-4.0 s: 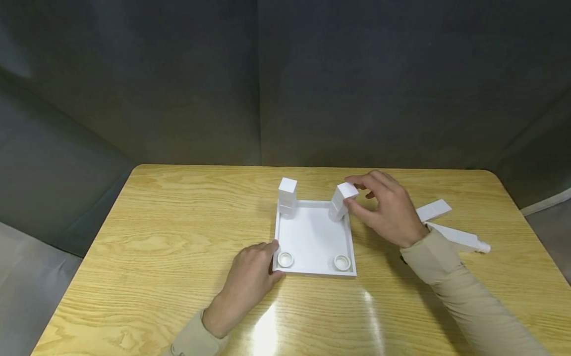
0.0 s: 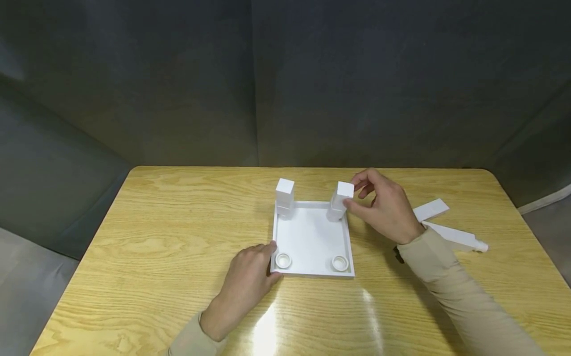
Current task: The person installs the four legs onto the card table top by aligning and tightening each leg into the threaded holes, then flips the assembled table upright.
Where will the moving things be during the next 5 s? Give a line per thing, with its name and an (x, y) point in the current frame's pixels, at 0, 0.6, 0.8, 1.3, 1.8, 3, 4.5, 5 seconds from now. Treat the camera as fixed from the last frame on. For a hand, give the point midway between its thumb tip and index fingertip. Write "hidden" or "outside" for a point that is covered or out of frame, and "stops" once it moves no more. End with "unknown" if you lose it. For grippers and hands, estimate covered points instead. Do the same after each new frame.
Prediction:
right hand: (355, 192) (347, 190) (347, 192) (349, 191) (353, 191) (353, 192) (364, 198) (386, 216)

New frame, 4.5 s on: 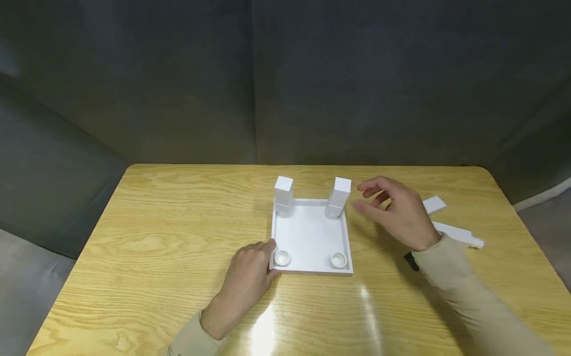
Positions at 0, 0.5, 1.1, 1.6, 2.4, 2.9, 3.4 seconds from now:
white square table leg: (455, 234) (455, 234) (455, 234) (441, 234) (424, 240) (340, 254) (281, 253)
right hand: (362, 196) (385, 213) (426, 226) (452, 235) (434, 237) (376, 247) (332, 240)

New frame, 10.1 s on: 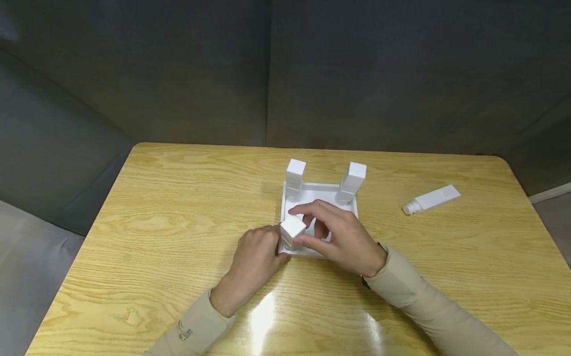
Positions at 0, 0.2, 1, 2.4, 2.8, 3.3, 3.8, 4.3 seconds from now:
right hand: (300, 226) (304, 224) (305, 226) (304, 224) (303, 224) (328, 222) (400, 201) (443, 184)

